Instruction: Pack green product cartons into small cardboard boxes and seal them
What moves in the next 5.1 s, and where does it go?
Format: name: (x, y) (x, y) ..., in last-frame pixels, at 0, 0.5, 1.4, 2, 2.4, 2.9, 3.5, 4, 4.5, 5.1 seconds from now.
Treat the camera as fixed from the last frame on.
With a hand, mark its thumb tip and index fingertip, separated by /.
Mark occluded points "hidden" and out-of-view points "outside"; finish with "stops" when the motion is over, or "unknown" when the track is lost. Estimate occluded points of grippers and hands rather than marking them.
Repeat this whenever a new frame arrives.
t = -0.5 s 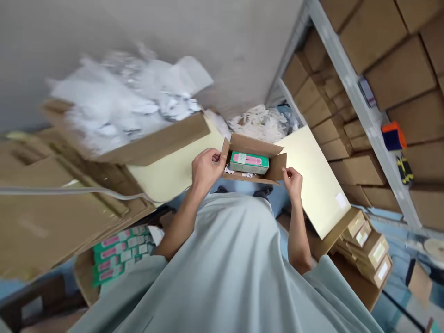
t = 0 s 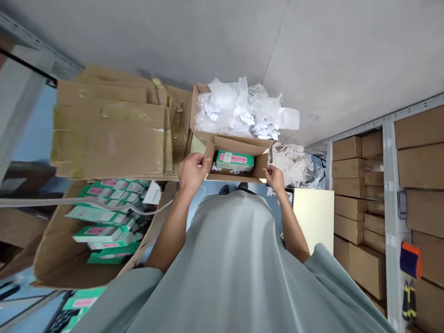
small cardboard box: (237, 160) (238, 158) (232, 159) (232, 159) (232, 159) (232, 159) (232, 159) (230, 161) (254, 186) (328, 253)
green product carton: (235, 160) (243, 154) (239, 150) (239, 150) (239, 150) (239, 150) (239, 150) (225, 155) (256, 183) (351, 266)
crumpled white paper wad: hidden (273, 135) (249, 151) (223, 154) (223, 154) (223, 154) (223, 154) (219, 155) (246, 176) (331, 240)
crumpled white paper wad: hidden hidden hidden hidden (265, 132) (263, 133) (248, 154) (246, 156) (267, 186) (334, 259)
left hand: (208, 160)/(206, 164) (227, 140)/(223, 134) (245, 150)/(246, 143) (223, 142)/(227, 141) (234, 143)/(238, 142) (234, 146)/(238, 145) (204, 154)/(204, 149) (198, 161)/(195, 161) (228, 175)/(227, 176) (322, 229)/(319, 227)
right hand: (264, 169)/(265, 174) (271, 138)/(276, 135) (254, 154)/(254, 156) (256, 141)/(257, 141) (265, 134)/(267, 136) (267, 135)/(265, 138) (255, 158)/(253, 160) (264, 168)/(264, 170) (283, 203)/(281, 206) (335, 284)/(324, 280)

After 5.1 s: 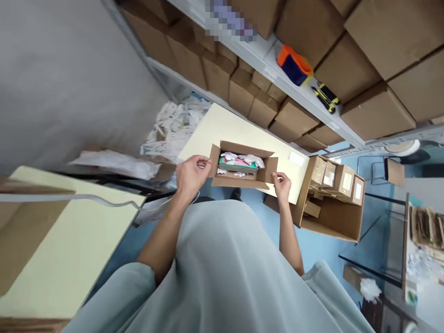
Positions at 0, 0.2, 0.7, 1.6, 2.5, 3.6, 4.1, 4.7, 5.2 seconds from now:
small cardboard box: (241, 166) (254, 157) (250, 153) (249, 152) (256, 152) (251, 143) stops
green product carton: (239, 164) (256, 152) (249, 141) hidden hidden hidden hidden hidden hidden
orange and blue tape dispenser: (294, 66) (294, 66) (294, 66) (294, 66) (294, 66) hidden (250, 112) (242, 131) (247, 139)
crumpled white paper wad: (229, 156) (244, 148) hidden hidden hidden hidden hidden hidden hidden
crumpled white paper wad: (254, 161) (264, 155) (256, 148) hidden hidden hidden hidden hidden hidden
left hand: (208, 163)/(208, 163) (226, 149)/(226, 150) (236, 167)/(238, 154) (233, 148)/(233, 145) (239, 148)/(239, 145) (246, 104)/(251, 104) (237, 129)/(241, 127) (235, 110)/(234, 117) (240, 117)/(238, 128)
right hand: (274, 172)/(272, 176) (281, 166)/(278, 171) (249, 172)/(257, 166) (267, 160)/(267, 160) (272, 157)/(270, 155) unknown

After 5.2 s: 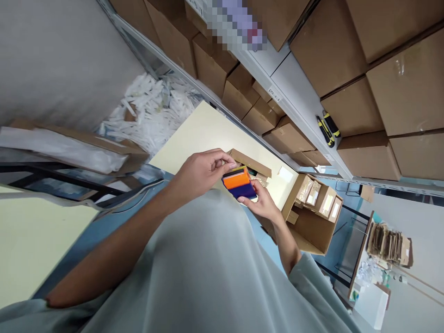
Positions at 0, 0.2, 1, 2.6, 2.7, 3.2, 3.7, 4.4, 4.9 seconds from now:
small cardboard box: (250, 167) (250, 167) (250, 167) (250, 167) (250, 167) (250, 167) (239, 167) (249, 172) (251, 174)
orange and blue tape dispenser: (239, 182) (243, 189) (258, 174) (261, 178) (258, 178) (251, 171) (249, 170) (253, 172) (292, 193)
left hand: (236, 163)/(231, 168) (234, 167)/(231, 173) (210, 153)/(209, 157) unknown
right hand: (236, 199)/(243, 188) (243, 202)/(249, 195) (261, 182)/(265, 179) (262, 190)/(265, 182) (260, 186)/(263, 183) (253, 177)/(254, 176) (252, 176)/(251, 175) (251, 181)/(257, 181) (293, 200)/(294, 201)

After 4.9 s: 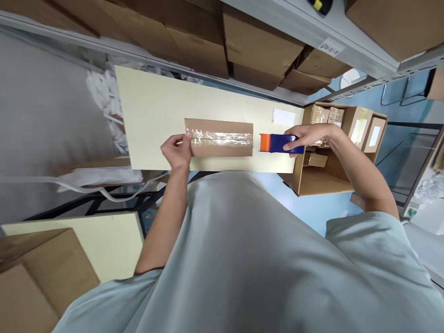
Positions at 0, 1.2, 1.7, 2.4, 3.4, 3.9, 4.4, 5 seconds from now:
small cardboard box: (220, 138) (222, 140) (203, 129) (216, 134) (219, 137) (197, 139) (194, 122) (182, 120)
orange and blue tape dispenser: (280, 143) (281, 144) (245, 27) outside outside outside outside outside
left hand: (190, 134)/(189, 138) (192, 134)/(190, 139) (232, 54)/(242, 28) (177, 116)/(165, 97) (197, 133)/(196, 131) unknown
right hand: (279, 155)/(288, 153) (273, 152)/(274, 150) (249, 54)/(255, 36) (200, 9)/outside (248, 133)/(248, 131) (212, 136)/(226, 139) (212, 154)/(219, 145) outside

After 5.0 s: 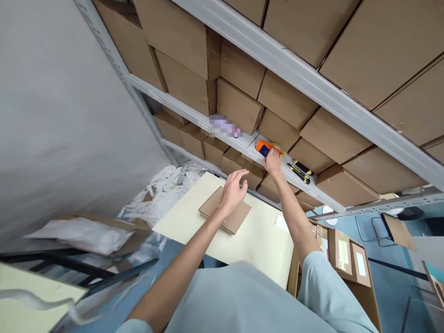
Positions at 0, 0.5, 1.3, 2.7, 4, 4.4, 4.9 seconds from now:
orange and blue tape dispenser: (267, 149) (263, 180) (241, 245) (260, 247) (259, 249) (241, 253) (270, 227)
left hand: (243, 181)/(248, 173) (242, 226)/(244, 217) (229, 255)/(229, 245) (221, 244)/(222, 244) (240, 218)/(231, 217) (229, 227)/(221, 219) (230, 227)/(223, 219)
right hand: (266, 158)/(270, 151) (258, 189)/(259, 181) (234, 260)/(235, 252) (259, 257)/(265, 254) (252, 259)/(257, 254) (237, 265)/(241, 257) (267, 235)/(270, 232)

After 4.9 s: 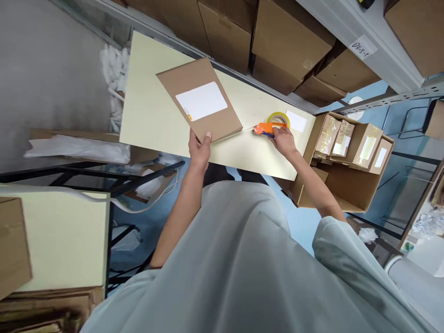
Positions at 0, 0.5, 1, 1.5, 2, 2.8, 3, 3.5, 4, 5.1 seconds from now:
small cardboard box: (200, 102) (204, 118) (201, 119) (206, 120) (184, 111) (189, 114) (188, 113) (164, 106) (164, 106) (192, 111)
orange and blue tape dispenser: (271, 127) (233, 146) (232, 161) (272, 126) (233, 148) (256, 121) (248, 120) (251, 68) outside hidden
left hand: (209, 128)/(200, 118) (195, 128)/(181, 108) (210, 117)/(186, 100) (218, 118)/(203, 104) (235, 131)/(229, 116) (234, 140)/(231, 125) (230, 138)/(232, 125) (241, 110)/(239, 84) outside (223, 138)/(212, 120)
right hand: (268, 137)/(272, 133) (238, 151)/(232, 150) (234, 168)/(233, 164) (270, 136)/(272, 133) (233, 154)/(230, 152) (255, 132)/(256, 126) (246, 130)/(248, 123) (247, 78)/(259, 76) outside (230, 134)/(222, 129)

